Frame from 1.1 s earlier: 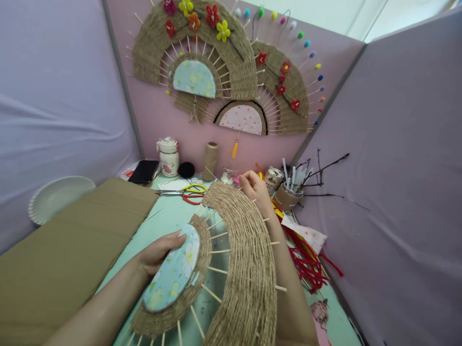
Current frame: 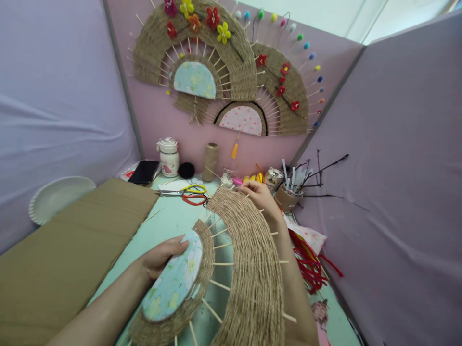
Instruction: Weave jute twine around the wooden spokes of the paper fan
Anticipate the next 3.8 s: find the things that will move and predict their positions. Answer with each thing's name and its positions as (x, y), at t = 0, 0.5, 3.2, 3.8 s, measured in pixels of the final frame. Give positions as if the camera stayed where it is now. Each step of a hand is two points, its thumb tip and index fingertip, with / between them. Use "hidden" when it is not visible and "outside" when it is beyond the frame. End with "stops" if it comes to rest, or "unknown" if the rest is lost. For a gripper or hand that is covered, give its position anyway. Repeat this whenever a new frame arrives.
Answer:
jute-woven paper fan with wooden spokes: (204, 272) (207, 276) (213, 281) (215, 283)
left hand: (189, 245)/(207, 238) (191, 249)/(209, 242) (197, 255)/(212, 250) (197, 257)/(210, 256)
right hand: (239, 187)/(241, 192) (239, 179)/(242, 184) (226, 188)/(226, 180) (231, 189)/(231, 189)

